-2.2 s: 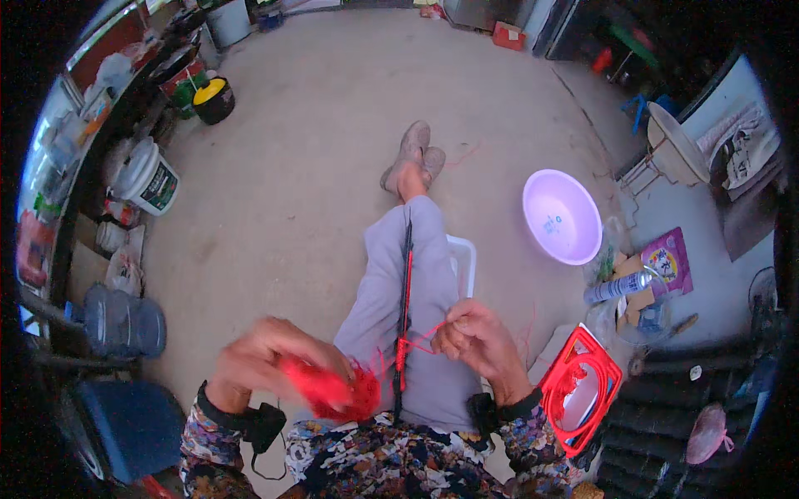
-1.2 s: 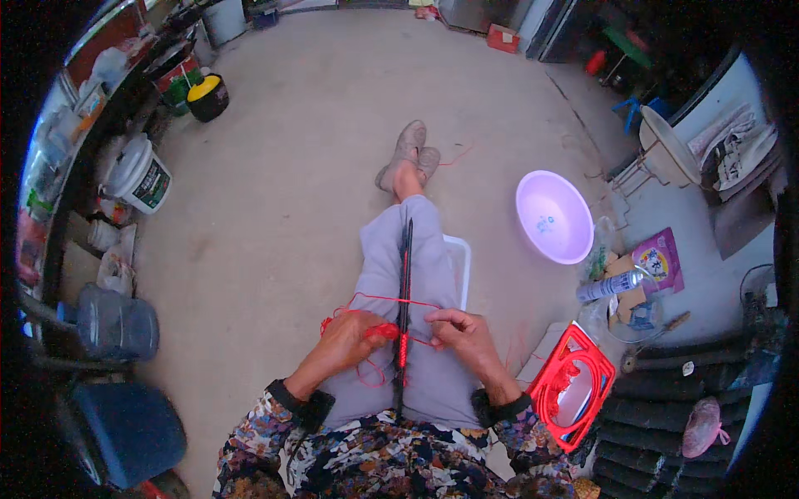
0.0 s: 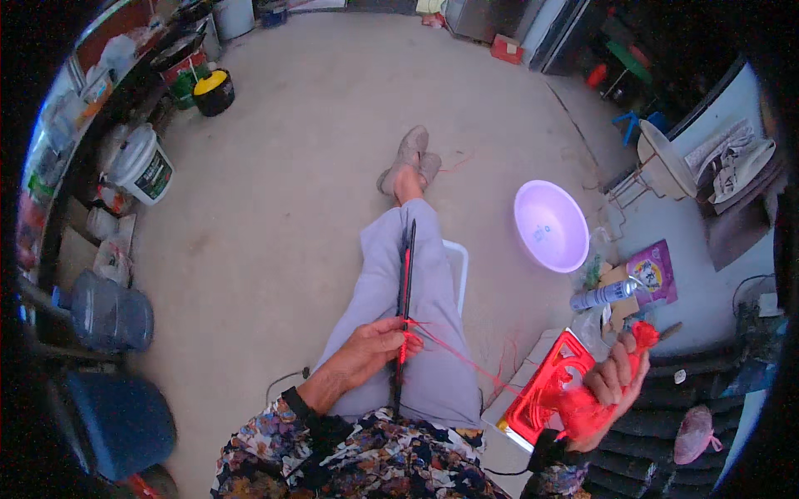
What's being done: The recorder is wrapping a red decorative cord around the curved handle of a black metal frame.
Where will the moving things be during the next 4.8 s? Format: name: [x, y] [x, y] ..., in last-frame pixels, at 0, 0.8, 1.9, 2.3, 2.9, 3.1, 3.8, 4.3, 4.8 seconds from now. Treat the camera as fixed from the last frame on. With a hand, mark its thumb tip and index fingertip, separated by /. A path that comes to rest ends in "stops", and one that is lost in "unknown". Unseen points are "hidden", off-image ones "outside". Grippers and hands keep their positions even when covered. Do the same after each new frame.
red cord bundle: [608, 380] [458, 363] [385, 406] [531, 320] [420, 318] [410, 315] [393, 312] [442, 312] [574, 363]
left hand: [401, 335]/[413, 326] [401, 341]/[412, 322] [404, 336]/[402, 310] [386, 319]/[389, 322] [366, 315]/[370, 318] [367, 313]/[369, 315] [347, 307]/[345, 307] [352, 310]/[350, 312] [377, 314]/[387, 314]
right hand: [647, 352]/[635, 349] [437, 374]/[447, 372] [369, 411]/[365, 390] [506, 331]/[514, 318] [404, 323]/[407, 307] [391, 319]/[391, 311] [401, 322]/[408, 306] [466, 306]/[453, 294] [566, 347]/[569, 344]

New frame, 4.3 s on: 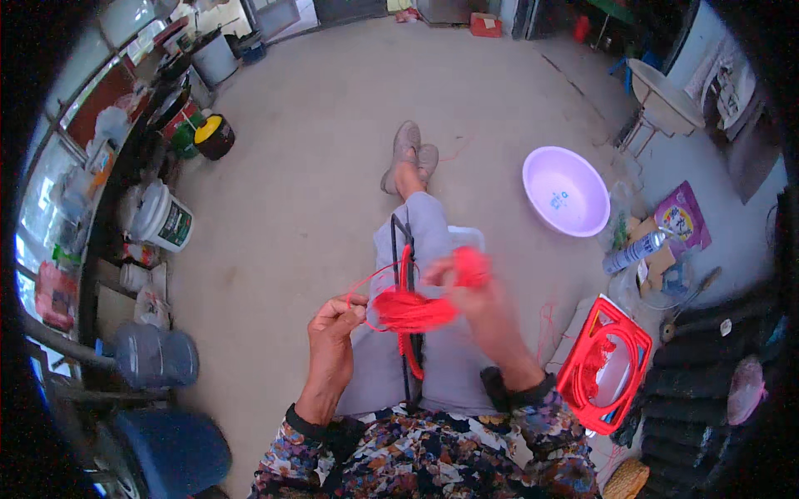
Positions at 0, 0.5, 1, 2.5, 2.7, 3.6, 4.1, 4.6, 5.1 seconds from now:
red cord bundle: [434, 299] [608, 334] [434, 324] [460, 296] [481, 289] [459, 366] [384, 290] [310, 350] [375, 313]
left hand: [357, 310]/[356, 312] [387, 311]/[399, 310] [398, 318]/[413, 312] [414, 325]/[415, 308] [389, 304]/[393, 307] [372, 303]/[379, 298] [402, 313]/[402, 293] [304, 367]/[333, 351] [394, 319]/[388, 308]
right hand: [457, 290]/[444, 279] [597, 318]/[600, 314] [425, 335]/[424, 330] [444, 313]/[446, 307] [457, 304]/[461, 294] [457, 377]/[457, 362] [394, 315]/[386, 254] [455, 312]/[440, 296] [447, 310]/[438, 302]

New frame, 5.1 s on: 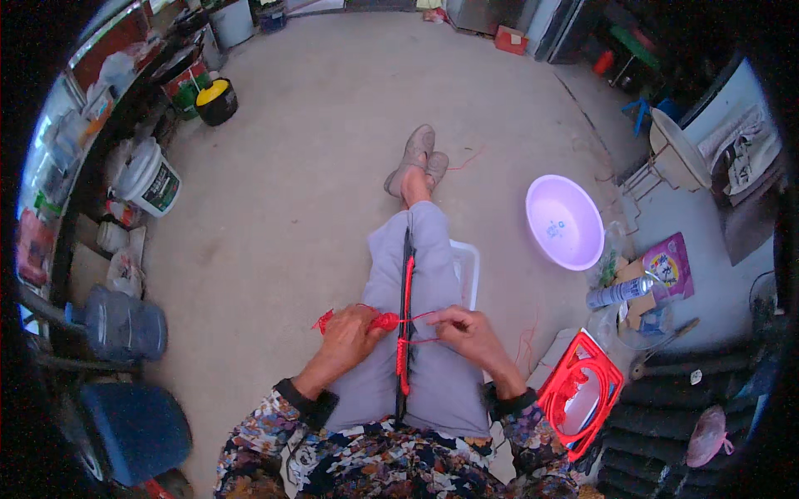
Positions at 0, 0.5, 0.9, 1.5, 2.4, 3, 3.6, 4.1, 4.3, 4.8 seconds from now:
red cord bundle: [365, 322] [399, 317] [440, 332] [603, 400] [477, 354] [380, 383] [342, 414] [415, 410] [446, 409] [506, 339]
left hand: [384, 330]/[379, 318] [404, 321]/[413, 310] [402, 339]/[414, 332] [412, 350]/[423, 330] [419, 351]/[427, 329] [415, 345]/[418, 319] [402, 344]/[400, 318] [391, 327]/[397, 330] [395, 324]/[400, 331] [399, 322]/[404, 327]
right hand: [441, 329]/[432, 319] [404, 325]/[397, 313] [451, 345]/[454, 328] [622, 368]/[616, 366] [469, 344]/[476, 356] [362, 399]/[372, 391] [338, 431]/[338, 404] [395, 430]/[407, 419] [420, 429]/[433, 420] [487, 335]/[492, 331]

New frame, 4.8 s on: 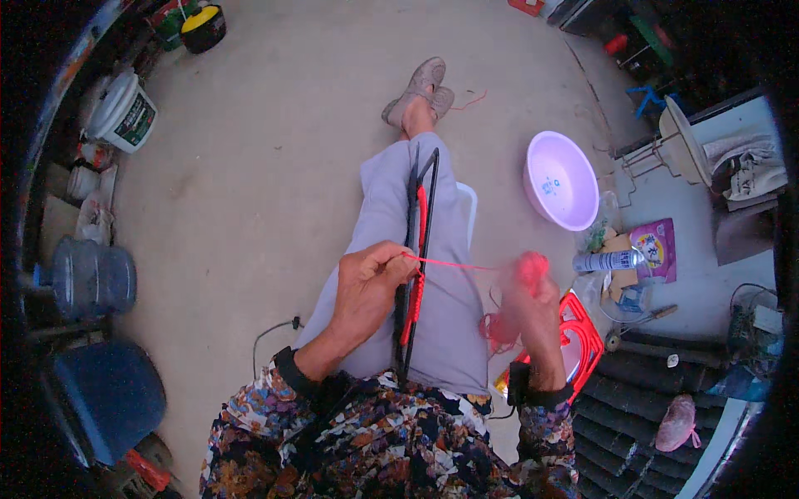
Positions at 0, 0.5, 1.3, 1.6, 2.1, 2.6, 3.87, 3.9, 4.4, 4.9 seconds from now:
red cord bundle: [522, 289] [440, 323] [407, 258] [399, 251] [412, 272] [559, 326] [474, 313] [472, 316] [470, 320] [480, 320]
left hand: [409, 260]/[414, 267] [399, 234]/[407, 246] [383, 244]/[375, 247] [381, 242]/[372, 245] [380, 250]/[371, 251] [397, 257]/[402, 261] [411, 268]/[426, 271] [411, 268]/[426, 271] [412, 269]/[426, 277] [415, 271]/[432, 278]
right hand: [502, 283]/[507, 279] [438, 342]/[440, 325] [423, 272]/[423, 249] [421, 263]/[425, 236] [423, 286]/[429, 259] [598, 281]/[579, 292] [464, 303]/[477, 313] [464, 304]/[477, 314] [464, 310]/[478, 323] [475, 306]/[481, 323]

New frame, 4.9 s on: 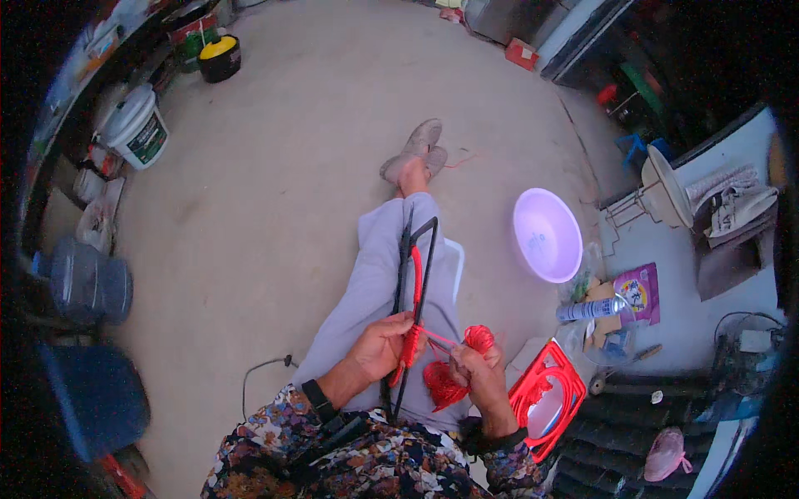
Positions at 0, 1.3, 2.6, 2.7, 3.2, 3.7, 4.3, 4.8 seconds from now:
red cord bundle: [461, 362] [498, 373] [506, 364] [510, 358] [488, 351] [488, 345] stops
black metal frame with red-wrapped handle: [409, 316] [442, 320] [443, 321] [444, 321] [441, 319] [439, 317] [433, 314] [433, 314]
left hand: [404, 318]/[420, 324] [446, 343]/[461, 342] [446, 331]/[460, 338] [445, 330]/[458, 335] [440, 329]/[453, 332] [435, 331]/[448, 330] [437, 337]/[438, 330] [439, 340]/[437, 334]
right hand: [457, 349]/[461, 364] [504, 353]/[507, 371] [501, 349]/[499, 346] [505, 344]/[503, 335] [468, 350]/[470, 345] [463, 350]/[462, 350] stops

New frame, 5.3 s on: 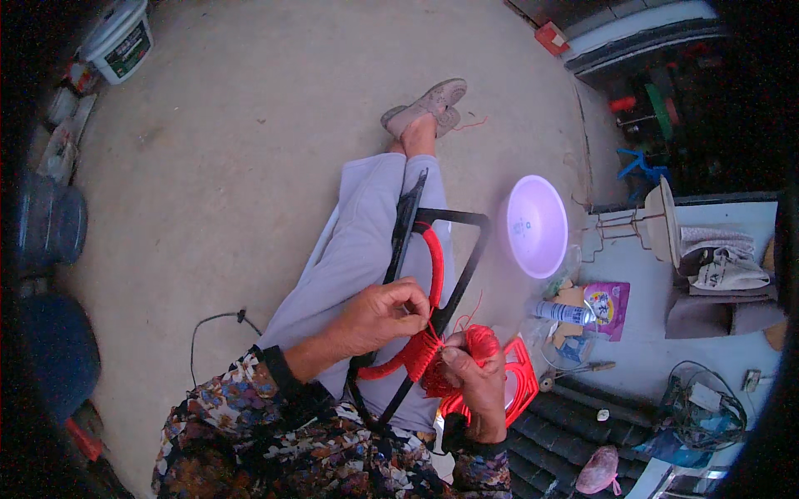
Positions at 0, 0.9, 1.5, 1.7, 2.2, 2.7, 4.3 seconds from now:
red cord bundle: [469, 352] [485, 356] [468, 365] [461, 345] [450, 297] [423, 275] [360, 276]
black metal frame with red-wrapped handle: [418, 307] [420, 306] [407, 309] [389, 302] [367, 288] [362, 290] [355, 293]
left hand: [425, 322]/[423, 319] [416, 320]/[432, 324] [392, 321]/[407, 316] [375, 311]/[390, 313] [342, 288]/[364, 298] [329, 285]/[356, 287] [334, 313]/[336, 292]
right hand: [448, 351]/[448, 349] [481, 344]/[474, 348] [457, 350]/[447, 362] [445, 334]/[437, 346] [430, 301]/[426, 307] [408, 276]/[396, 280] [346, 259]/[341, 276]

